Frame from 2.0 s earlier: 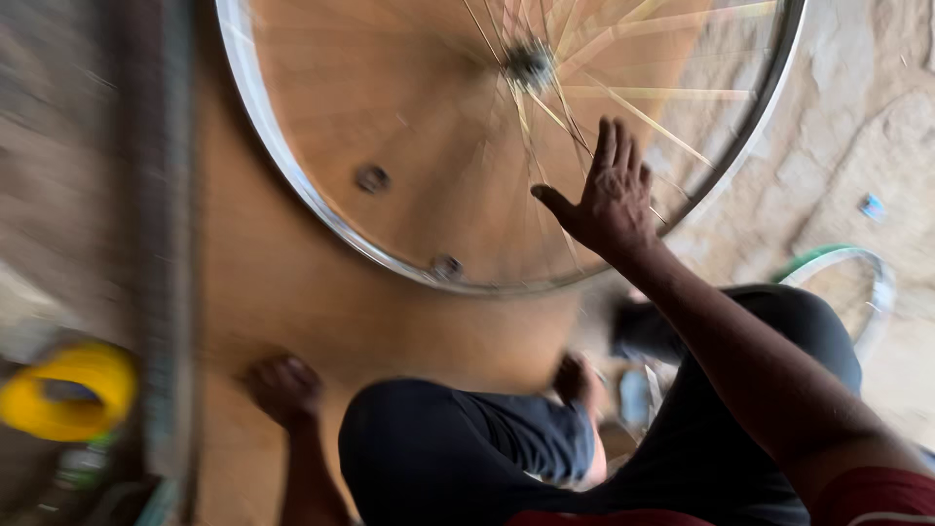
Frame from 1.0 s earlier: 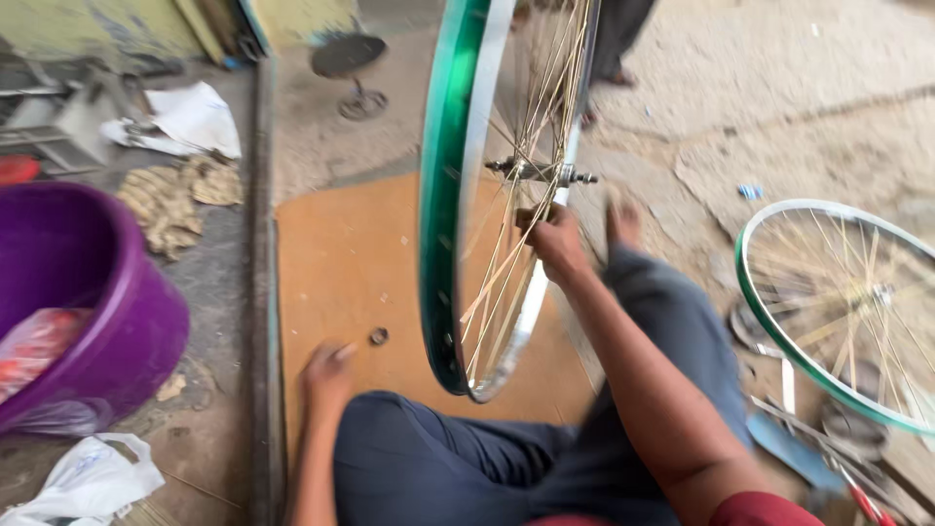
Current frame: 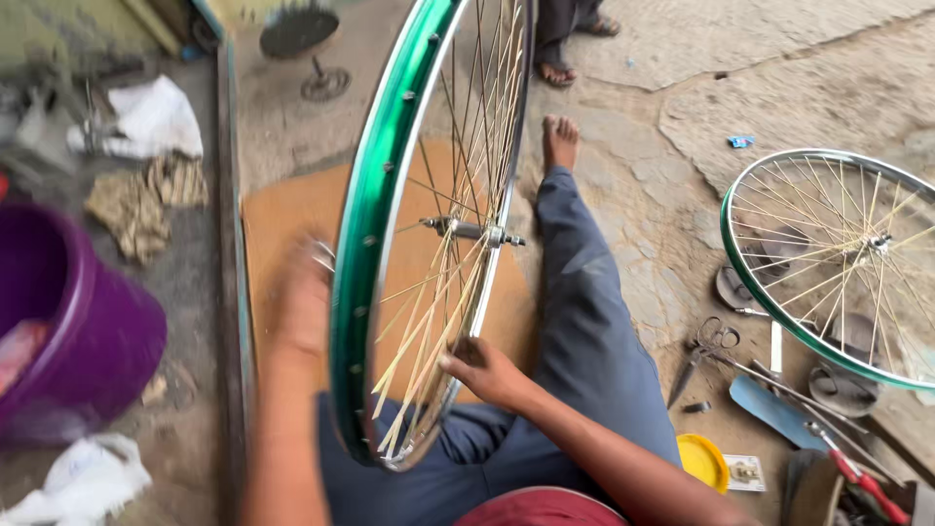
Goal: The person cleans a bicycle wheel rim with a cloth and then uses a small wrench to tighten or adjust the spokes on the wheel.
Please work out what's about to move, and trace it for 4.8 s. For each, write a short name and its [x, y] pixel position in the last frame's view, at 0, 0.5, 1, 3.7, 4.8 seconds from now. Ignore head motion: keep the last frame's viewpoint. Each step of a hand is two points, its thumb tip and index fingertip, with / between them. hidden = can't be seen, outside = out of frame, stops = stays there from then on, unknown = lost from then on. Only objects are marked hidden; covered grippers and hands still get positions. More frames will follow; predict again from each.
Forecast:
green-rimmed spoked bicycle wheel: [450, 228] [440, 249] [434, 233] [468, 249] [505, 218]
round metal spoke wrench: [321, 256] [264, 260] [242, 234] hidden [446, 255]
left hand: [335, 260]/[345, 247] [246, 252]/[264, 242] [253, 244]/[259, 238] [305, 393]/[281, 377] [405, 426]/[337, 342]
right hand: [446, 362]/[456, 349] [437, 363]/[439, 365] [477, 327]/[495, 311] unknown

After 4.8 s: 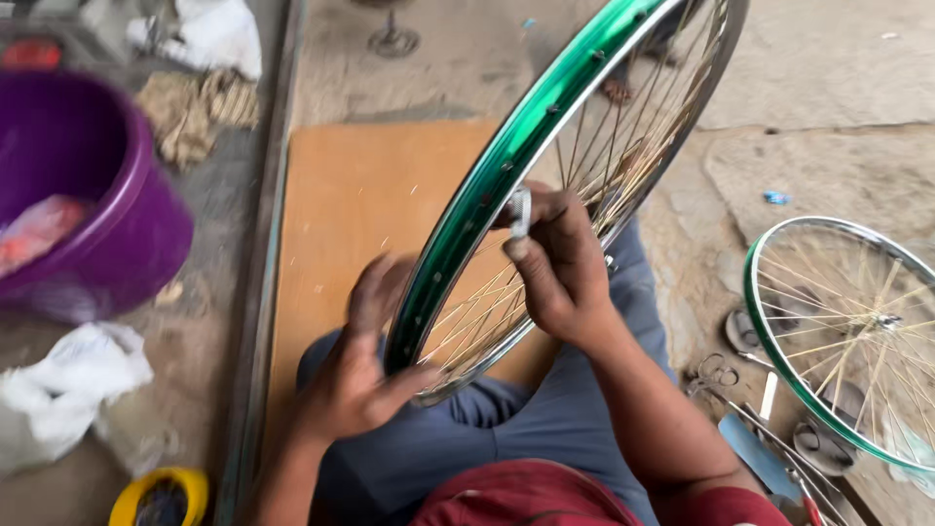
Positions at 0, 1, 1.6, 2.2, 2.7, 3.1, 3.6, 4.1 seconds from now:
green-rimmed spoked bicycle wheel: [570, 197] [541, 228] [565, 235] [574, 234] [573, 219] [564, 213] [547, 202] [549, 207]
round metal spoke wrench: [520, 212] [496, 275] [496, 281] [472, 284] hidden hidden hidden hidden
left hand: [428, 374]/[383, 276] [437, 331]/[421, 267] [434, 337]/[429, 277] [436, 336]/[436, 284] [460, 352]/[439, 290] [513, 366]/[462, 301] [507, 338]/[459, 268] [523, 329]/[473, 251]
right hand: [509, 252]/[519, 227] [475, 291]/[508, 250] [480, 299]/[510, 253] [471, 302]/[461, 269] [489, 327]/[469, 299] [532, 327]/[511, 311] [521, 303]/[522, 244] [550, 261]/[563, 230]

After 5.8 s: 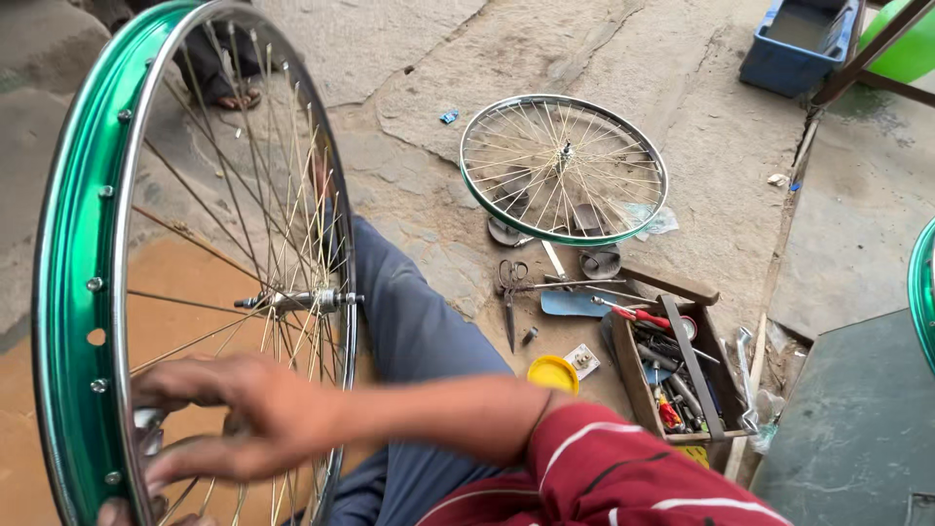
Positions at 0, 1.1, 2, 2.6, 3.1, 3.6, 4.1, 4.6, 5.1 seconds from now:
green-rimmed spoked bicycle wheel: [248, 292] [254, 297] [237, 294] [217, 317] [219, 312] [232, 315] [213, 324] [196, 321] [203, 331]
round metal spoke wrench: [148, 430] [171, 447] [186, 400] [199, 391] hidden hidden hidden [288, 357] [292, 318]
left hand: [221, 478]/[156, 437] outside/[130, 493] [199, 508]/[130, 479] [211, 487]/[124, 457] [238, 476]/[155, 443] [229, 518]/[163, 475] [248, 489]/[120, 470] [271, 500]/[127, 505] [280, 486]/[113, 481]
right hand: [155, 515]/[136, 450] [196, 416]/[188, 450] [178, 427]/[170, 389] [192, 404]/[170, 396] [188, 444]/[145, 430] [208, 461]/[143, 467] [230, 443]/[205, 416] [262, 379]/[267, 318] [260, 375]/[219, 393]

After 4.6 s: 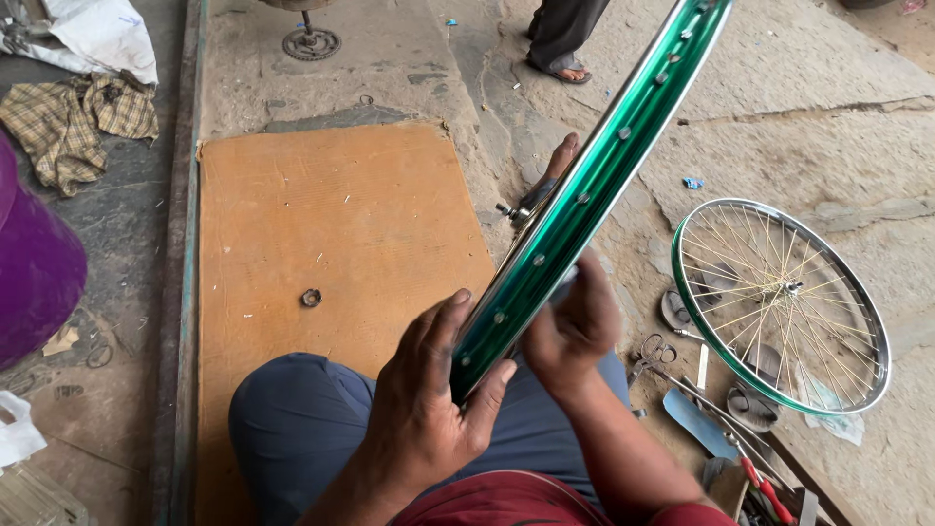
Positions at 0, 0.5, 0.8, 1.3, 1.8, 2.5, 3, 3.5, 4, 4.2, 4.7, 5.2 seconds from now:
green-rimmed spoked bicycle wheel: [570, 212] [557, 222] [559, 223] [556, 212] [554, 222] [579, 213] [581, 218] [550, 210] [550, 223] [560, 216] [550, 227] [519, 219]
round metal spoke wrench: [564, 281] [576, 255] [583, 241] [593, 220] hidden hidden hidden hidden hidden hidden hidden hidden
left hand: [505, 369]/[458, 297] [511, 365]/[442, 277] [532, 361]/[454, 273] [483, 355]/[428, 268] [504, 371]/[469, 285] [483, 362]/[464, 296] [499, 387]/[458, 316] [485, 371]/[476, 308] [473, 370]/[476, 312] [499, 371]/[476, 305] [502, 376]/[462, 312] [503, 353]/[454, 285]
right hand: [533, 283]/[573, 243] [553, 279]/[500, 271] [521, 274]/[529, 256] [591, 227]/[589, 202] [529, 237]/[512, 228] [529, 292]/[504, 256] [539, 306]/[520, 254] [515, 302]/[506, 271] [507, 329]/[477, 315] [473, 302]/[482, 283] [491, 294]/[513, 279] [513, 288]/[546, 242]

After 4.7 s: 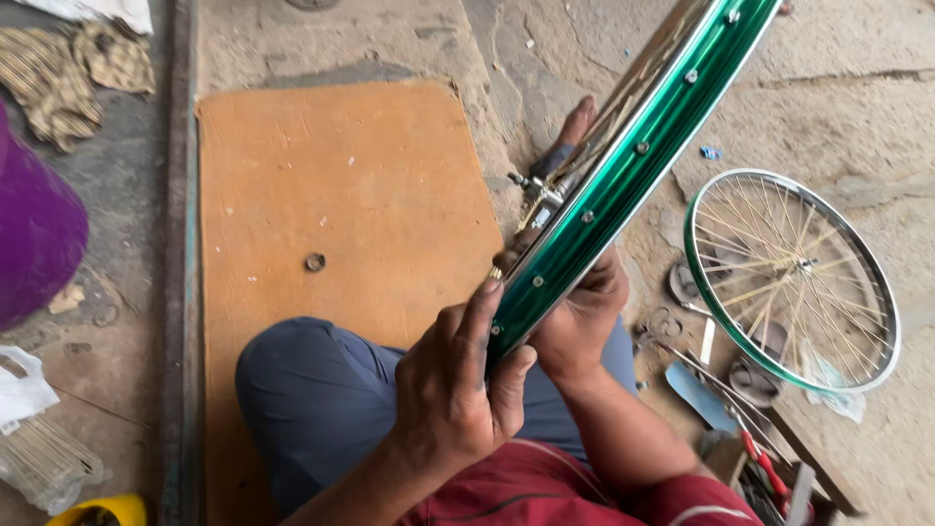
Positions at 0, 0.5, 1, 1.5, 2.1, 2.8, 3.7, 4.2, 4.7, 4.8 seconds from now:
green-rimmed spoked bicycle wheel: [592, 190] [559, 179] [559, 172] [560, 186] [547, 173] [546, 181] [556, 181] [591, 185] [600, 193] [600, 188]
round metal spoke wrench: hidden hidden hidden hidden [468, 241] [501, 226] [456, 247] hidden hidden hidden
left hand: [528, 349]/[489, 279] [530, 325]/[482, 251] [506, 318]/[450, 228] [506, 323]/[436, 228] [434, 310]/[423, 267] [417, 283]/[398, 247] [397, 293]/[399, 241] [472, 320]/[463, 264] [498, 311]/[495, 239] [500, 310]/[498, 241]
right hand: [515, 261]/[538, 246] [539, 256]/[577, 208] [542, 227]/[530, 193] [546, 236]/[502, 204] [477, 260]/[456, 261] [518, 218]/[526, 194] [458, 297]/[435, 267] [496, 232]/[545, 209] [527, 241]/[493, 203] [547, 231]/[490, 213]

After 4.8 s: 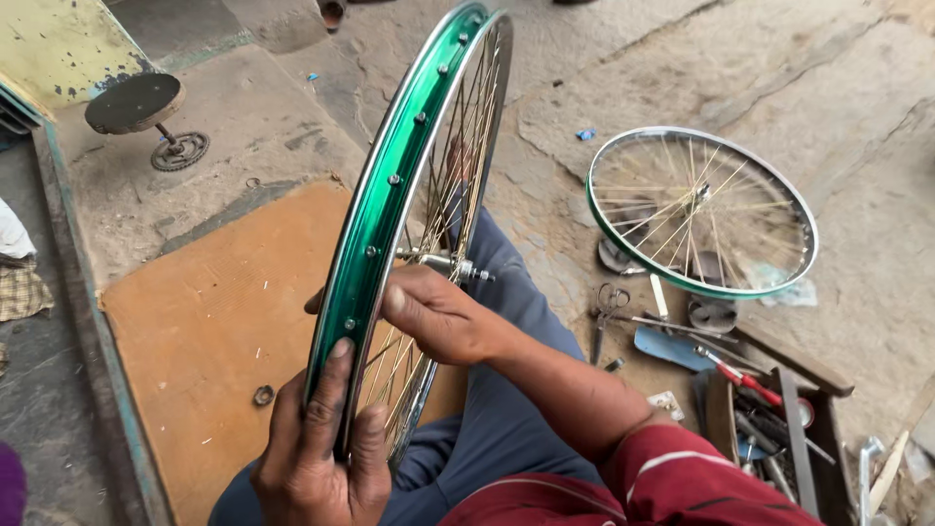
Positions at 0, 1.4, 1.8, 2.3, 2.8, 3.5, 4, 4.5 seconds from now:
green-rimmed spoked bicycle wheel: [416, 251] [400, 258] [391, 252] [385, 258] [399, 242] [411, 247] [409, 247] [417, 242]
round metal spoke wrench: hidden hidden hidden hidden hidden [423, 326] [385, 332] [382, 312]
left hand: [377, 397]/[340, 340] [408, 401]/[303, 357] [401, 403]/[321, 357] [395, 408]/[306, 361] [390, 413]/[358, 365] [395, 397]/[359, 346] [376, 401]/[341, 351] [360, 401]/[326, 358]
right hand: [385, 310]/[338, 311] [373, 325]/[367, 293] [411, 243]/[397, 240] [449, 280]/[439, 284] [417, 347]/[395, 298] [428, 309]/[425, 309] [388, 313]/[376, 299] [389, 341]/[370, 293]

